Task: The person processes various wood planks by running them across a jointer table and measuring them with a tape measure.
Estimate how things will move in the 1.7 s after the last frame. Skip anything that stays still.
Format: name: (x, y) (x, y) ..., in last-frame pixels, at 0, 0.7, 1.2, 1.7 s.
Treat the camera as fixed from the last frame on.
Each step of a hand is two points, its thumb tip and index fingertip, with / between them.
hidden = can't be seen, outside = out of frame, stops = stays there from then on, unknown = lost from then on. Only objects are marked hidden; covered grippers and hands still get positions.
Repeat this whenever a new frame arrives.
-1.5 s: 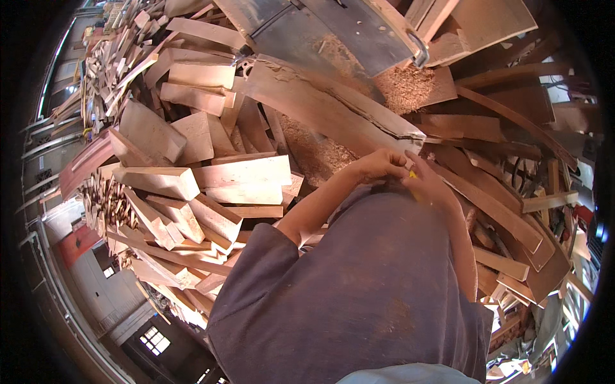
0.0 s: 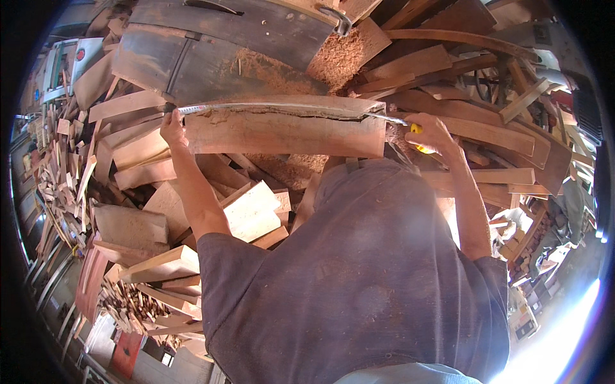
yellow tape measure: (421, 138) (423, 172) (503, 200) (505, 197)
left hand: (176, 109)/(177, 112) (425, 138)/(421, 129) (383, 125)/(376, 113) (399, 145)/(392, 135)
right hand: (407, 136)/(407, 122) (419, 154)/(412, 145) (516, 203)/(507, 200) (516, 199)/(510, 199)

